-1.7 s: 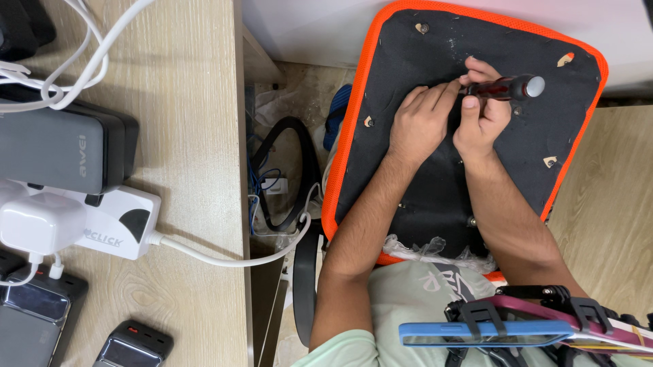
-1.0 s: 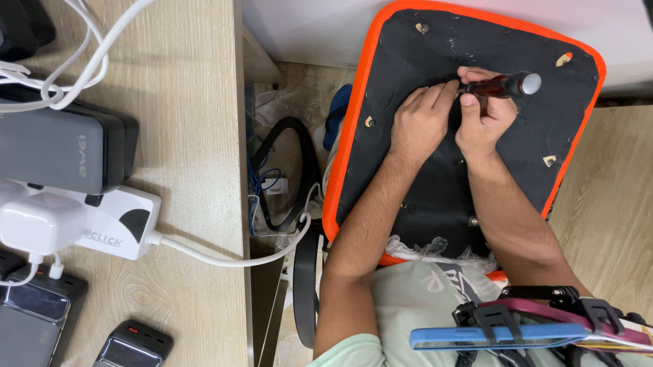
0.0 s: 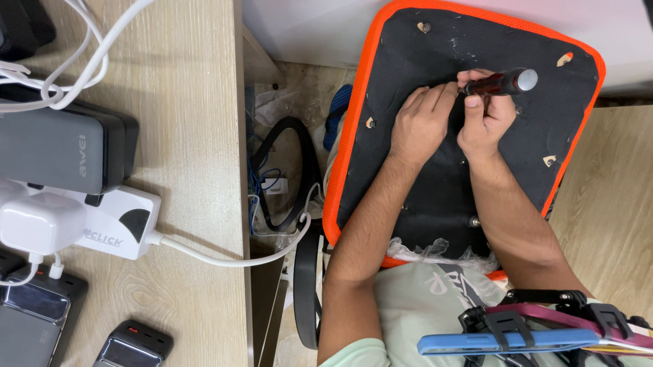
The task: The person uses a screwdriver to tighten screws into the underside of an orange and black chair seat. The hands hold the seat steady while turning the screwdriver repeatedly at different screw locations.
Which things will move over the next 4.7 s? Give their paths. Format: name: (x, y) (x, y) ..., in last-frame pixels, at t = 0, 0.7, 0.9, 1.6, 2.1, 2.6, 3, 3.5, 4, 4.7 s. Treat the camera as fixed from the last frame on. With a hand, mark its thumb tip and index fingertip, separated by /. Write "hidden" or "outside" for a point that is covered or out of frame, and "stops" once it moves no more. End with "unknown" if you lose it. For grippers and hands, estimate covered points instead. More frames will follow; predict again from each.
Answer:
screwdriver with dark red and black handle: (497, 85) (498, 85) (499, 84) (506, 82) (503, 87) (498, 86) (503, 84) (503, 86) (503, 85) (514, 80)
right hand: (471, 96)/(472, 76) (470, 98)/(474, 76) (471, 97)/(475, 75) (476, 95)/(477, 72) (474, 96)/(477, 74) (467, 97)/(467, 76) (471, 96)/(471, 74) (470, 94)/(470, 74) (468, 92)/(475, 75) (488, 96)/(484, 65)

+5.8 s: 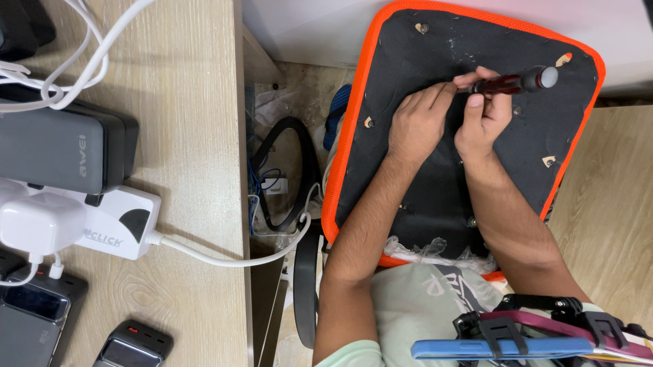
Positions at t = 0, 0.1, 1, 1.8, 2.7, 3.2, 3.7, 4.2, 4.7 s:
screwdriver with dark red and black handle: (509, 84) (511, 88) (501, 87) (497, 82) (496, 85) (501, 88) (492, 93) (493, 90) (497, 83)
right hand: (474, 93)/(479, 70) (476, 97)/(481, 71) (467, 96)/(468, 75) (470, 97)/(475, 69) (467, 94)/(466, 76) (469, 97)/(474, 69) (462, 102)/(464, 75) (463, 99)/(468, 72) (463, 93)/(467, 75)

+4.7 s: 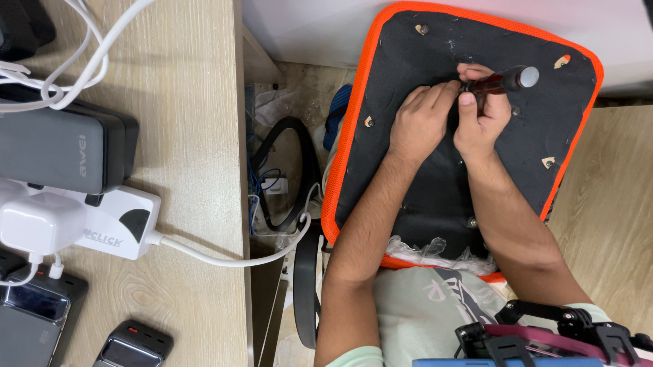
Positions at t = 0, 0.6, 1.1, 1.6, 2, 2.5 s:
left hand: (445, 99)/(453, 81) (447, 97)/(454, 81) (452, 97)/(456, 82) (457, 92)/(452, 91) (457, 90)/(446, 94) (456, 94)/(454, 92)
right hand: (464, 92)/(468, 74) (463, 89)/(469, 73) (470, 92)/(491, 80) (465, 97)/(483, 74) (472, 93)/(466, 74) (468, 93)/(482, 71)

